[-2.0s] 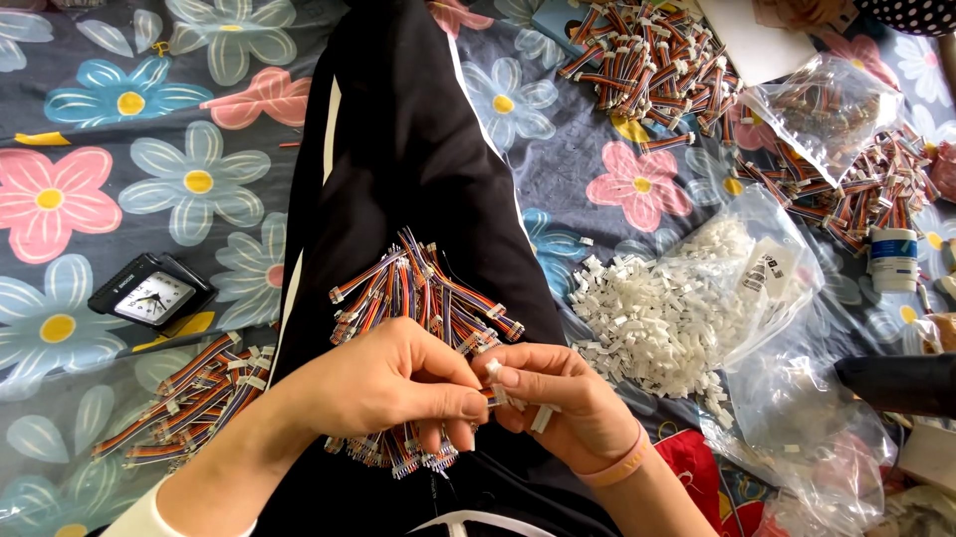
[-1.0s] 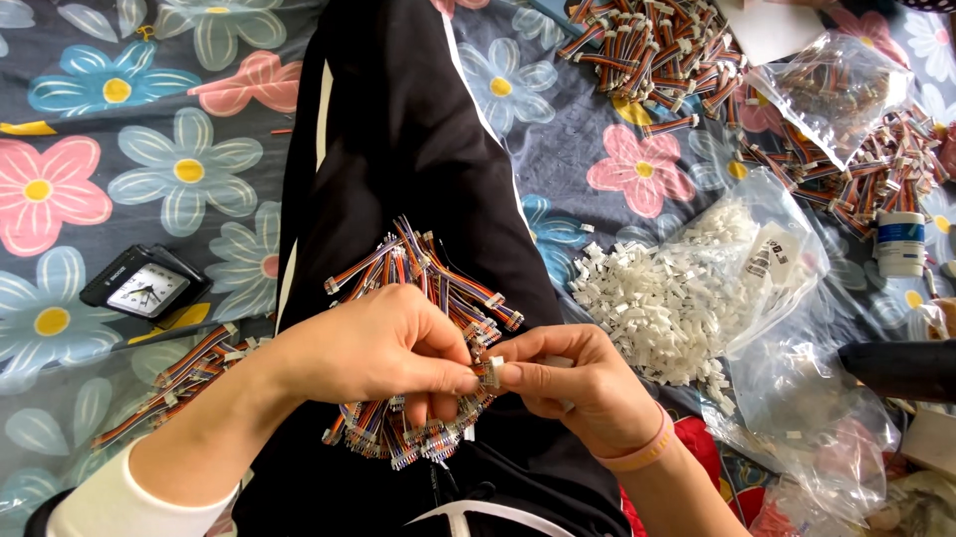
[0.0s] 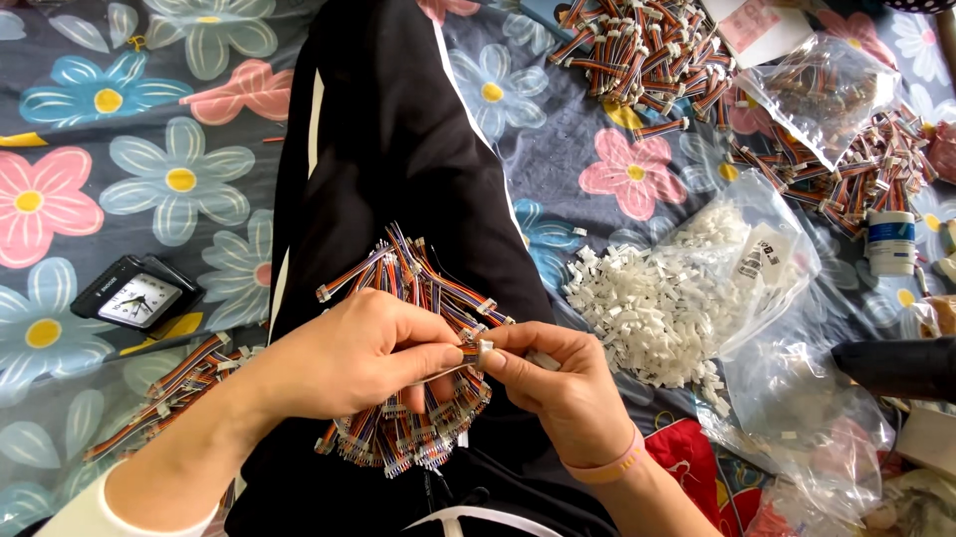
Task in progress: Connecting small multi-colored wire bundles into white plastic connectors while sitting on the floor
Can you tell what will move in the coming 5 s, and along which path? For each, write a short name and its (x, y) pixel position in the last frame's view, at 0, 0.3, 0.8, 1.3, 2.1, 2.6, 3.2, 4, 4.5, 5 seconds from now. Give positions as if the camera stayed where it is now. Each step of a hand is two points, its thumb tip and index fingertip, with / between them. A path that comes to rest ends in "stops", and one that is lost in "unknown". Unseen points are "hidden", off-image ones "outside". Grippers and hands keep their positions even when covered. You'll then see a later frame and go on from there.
multi-colored wire bundle: (444, 368) (454, 354) (447, 378) (444, 360) (448, 343) (227, 392) hidden hidden hidden hidden
white plastic connector: (484, 352) (482, 347) (480, 352) (476, 352) (478, 342) (260, 377) hidden hidden hidden hidden
multi-colored wire bundle: hidden hidden hidden hidden hidden (457, 298) (504, 270) (447, 326) (464, 387) (454, 400)
handful of white connectors: (541, 359) (538, 360) (534, 363) (531, 363) (530, 355) (544, 347) (561, 338) hidden hidden hidden
left hand: (449, 363)/(445, 392) (457, 358)/(443, 384) (459, 370)/(430, 388) (451, 350)/(452, 352) (448, 352)/(430, 360) (244, 389)/(224, 420) (352, 262)/(348, 267) (442, 307)/(477, 303) (490, 394)/(507, 409) (488, 374)/(500, 394)
right hand: (492, 361)/(481, 349) (493, 358)/(482, 344) (487, 366)/(477, 353) (485, 364)/(476, 356) (486, 354)/(476, 343) (487, 314)/(487, 294) (553, 294)/(549, 308) (468, 395)/(457, 409) (499, 336)/(478, 352) (494, 339)/(469, 353)

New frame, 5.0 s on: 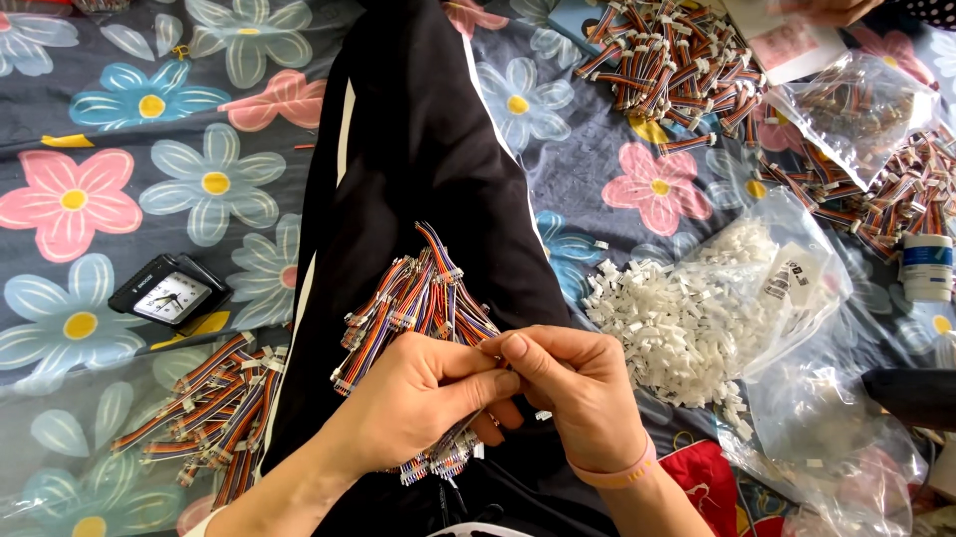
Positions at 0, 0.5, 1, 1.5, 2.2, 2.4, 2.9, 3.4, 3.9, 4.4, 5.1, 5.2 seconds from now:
multi-colored wire bundle: (475, 406) (460, 383) (477, 385) (486, 393) (449, 403) (424, 406) (426, 402) (449, 399) (458, 384) (461, 365) (446, 381) (452, 371)
white plastic connector: hidden hidden (511, 332) (511, 384) (497, 376) (494, 374) (498, 380) (493, 382) (483, 370) (487, 359) stops
handful of white connectors: hidden (544, 385) (548, 397) (541, 416) (551, 399) (549, 382) (549, 381) (549, 380) (536, 380) stops
left hand: (510, 382)/(520, 402) (485, 368)/(497, 381) (493, 387)/(503, 404) (490, 410)/(489, 429) (467, 410)/(463, 427) (463, 409)/(458, 428) (463, 405)/(459, 424) (465, 403)/(458, 423) (462, 397)/(447, 421) (464, 373)/(449, 396) (455, 389)/(455, 398) (451, 391)/(441, 394)
right hand: (516, 347)/(491, 360) (533, 339)/(509, 314) (525, 343)/(498, 306) (511, 383)/(481, 362) (512, 377)/(491, 374) (508, 387)/(486, 374) (514, 391)/(492, 378) (508, 387)/(487, 379) (494, 382)/(481, 366) (495, 371)/(482, 357) stops

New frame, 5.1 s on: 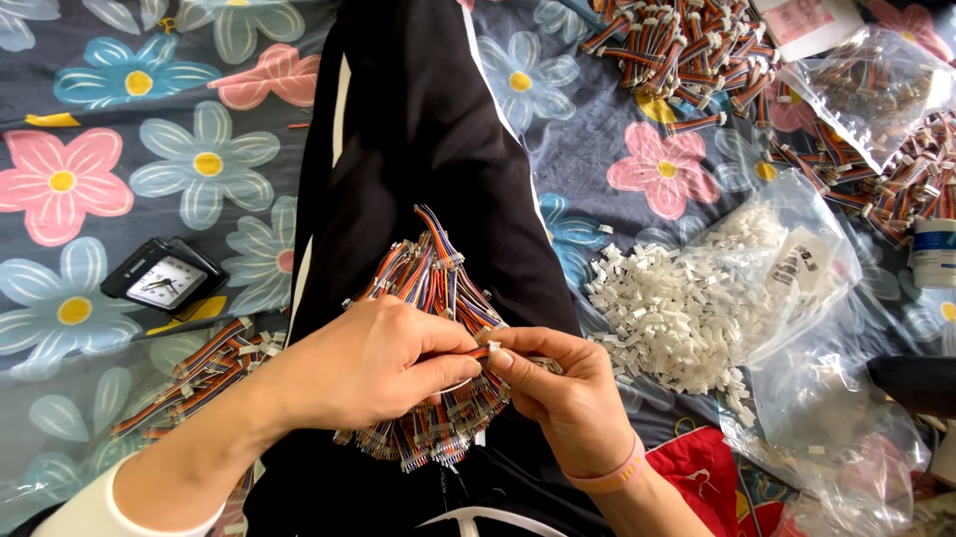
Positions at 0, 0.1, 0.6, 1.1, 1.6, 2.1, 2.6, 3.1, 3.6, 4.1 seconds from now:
multi-colored wire bundle: (453, 362) (458, 353) (453, 348) (454, 343) (454, 339) (447, 314) (479, 326) (483, 327) (481, 326) (455, 337)
white plastic connector: (493, 346) (497, 345) (493, 343) (497, 340) (496, 336) (499, 332) (502, 328) (502, 324) (499, 328) (486, 335)
handful of white connectors: (545, 364) (548, 363) (543, 359) (545, 357) (545, 365) (548, 387) (547, 391) (544, 387) (541, 385) (532, 357)
left hand: (462, 371)/(462, 380) (458, 373)/(447, 376) (471, 362)/(452, 362) (459, 355)/(449, 359) (467, 352)/(465, 343) (470, 347)/(496, 331) (470, 324)/(478, 302) (483, 334)/(481, 315) (478, 335)/(475, 323) (460, 351)/(455, 345)
right hand: (502, 360)/(486, 347) (506, 358)/(493, 344) (501, 356)/(488, 342) (507, 351)/(494, 338) (507, 346)/(492, 336) (521, 336)/(508, 323) (519, 336)/(500, 324) (515, 332)/(502, 322) (511, 335)/(495, 325) (491, 348)/(480, 331)

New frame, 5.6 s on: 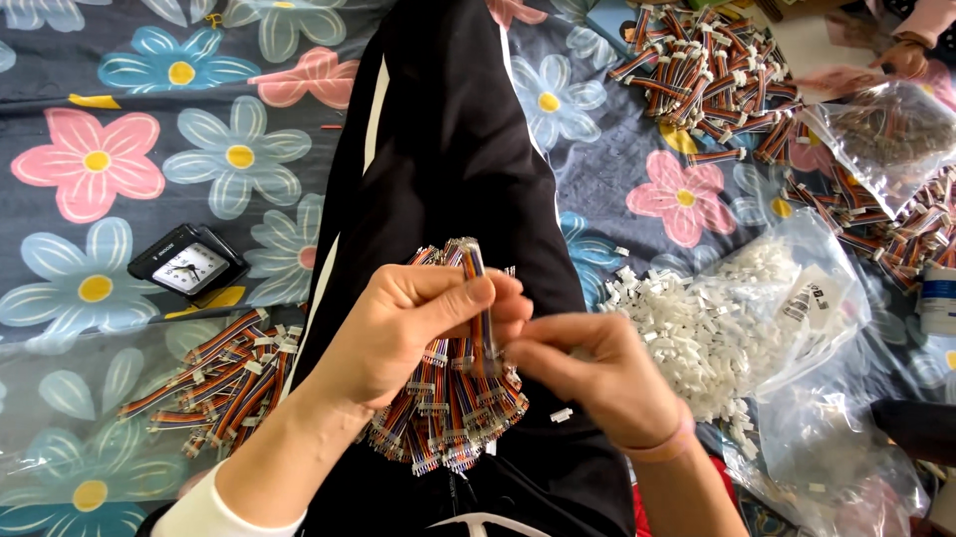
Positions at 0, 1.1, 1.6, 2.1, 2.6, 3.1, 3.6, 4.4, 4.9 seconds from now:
multi-colored wire bundle: (481, 306) (503, 334) (484, 341) (492, 367) (490, 368) (503, 378) (504, 389) (496, 387) (462, 386)
handful of white connectors: hidden hidden (558, 349) (556, 381) (550, 394) hidden hidden hidden hidden
left hand: (486, 292)/(514, 298) (513, 335)/(530, 343) (486, 350)/(497, 346) (473, 376)/(479, 372) (477, 385)/(488, 382) (491, 393)/(506, 391) (507, 404)/(511, 427) (514, 396)/(500, 418) (505, 393)/(489, 412)
right hand: (521, 356)/(504, 355) (561, 300)/(508, 314) (577, 315)/(538, 285) (532, 342)/(510, 310) (527, 349)/(515, 321) (526, 372)/(506, 363) (558, 383)/(535, 359) stops

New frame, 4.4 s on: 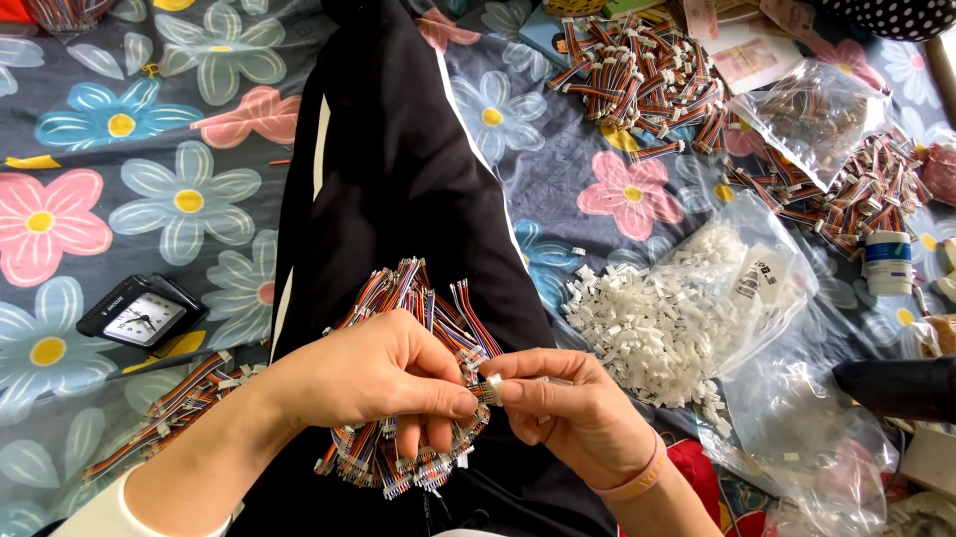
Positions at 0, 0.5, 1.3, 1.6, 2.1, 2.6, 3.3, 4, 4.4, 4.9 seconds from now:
multi-colored wire bundle: (448, 406) (415, 409) (496, 456) (412, 399) (433, 397) (436, 392) (438, 382) (427, 384) (243, 389) hidden
white plastic connector: (494, 386) (488, 386) (516, 455) (482, 379) (475, 382) (466, 382) (465, 379) (455, 382) (263, 375) hidden
multi-colored wire bundle: hidden hidden hidden hidden hidden hidden hidden hidden (473, 337) (493, 359)
handful of white connectors: hidden hidden hidden hidden hidden (519, 387) (518, 387) (516, 386) (545, 360) hidden
left hand: (465, 413)/(455, 435) (457, 411)/(444, 431) (478, 480)/(467, 492) (444, 405)/(438, 426) (440, 407)/(438, 421) (446, 405)/(431, 430) (436, 397)/(415, 417) (428, 394)/(413, 403) (267, 390)/(260, 367) (492, 389)/(506, 398)
right hand: (512, 393)/(494, 374) (507, 393)/(490, 369) (530, 471)/(518, 455) (501, 388)/(481, 372) (488, 389)/(476, 378) (472, 393)/(465, 383) (474, 392)/(466, 376) (473, 386)/(455, 374) (508, 362)/(514, 357) (510, 416)/(500, 417)

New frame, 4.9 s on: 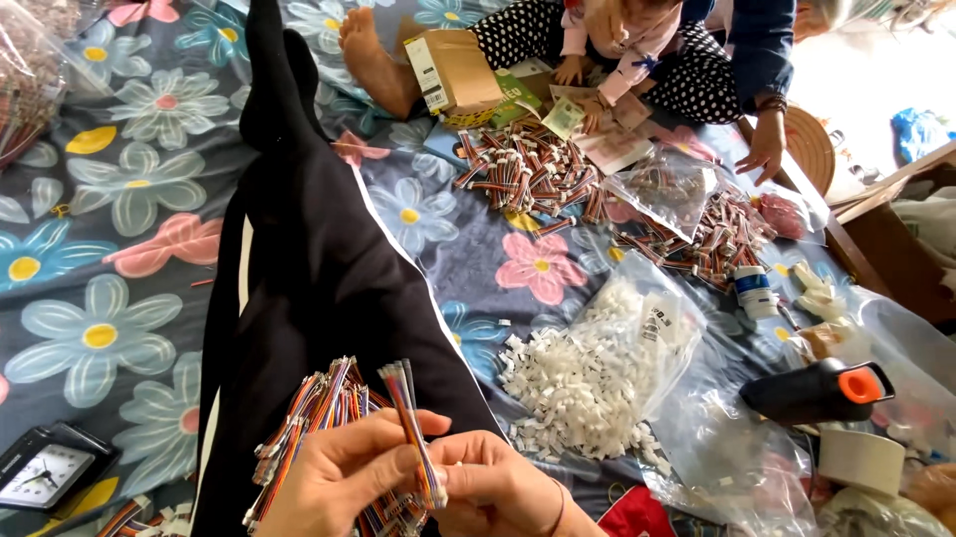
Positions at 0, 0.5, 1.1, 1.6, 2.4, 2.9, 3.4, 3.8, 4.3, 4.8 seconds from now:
multi-colored wire bundle: (414, 433) (390, 443) (401, 476) (417, 448) (406, 433) (414, 455) (410, 456) (421, 484) (413, 474) (405, 471)
left hand: (415, 462)/(430, 469) (393, 441)/(423, 444) (421, 511)/(438, 522) (426, 464)/(445, 467) (415, 467)/(428, 446) (414, 477)/(422, 464) (418, 490)/(427, 505) (420, 509)/(426, 529) (410, 488)/(408, 515) (408, 483)/(404, 506)
right hand: (437, 486)/(428, 489) (416, 493)/(402, 510) (407, 477)/(396, 468) (445, 422)/(418, 431) (439, 424)/(425, 438) (453, 427)/(437, 420) (439, 447)/(431, 443) (433, 470)/(415, 468) (453, 462)/(438, 458) (450, 460)/(436, 451)

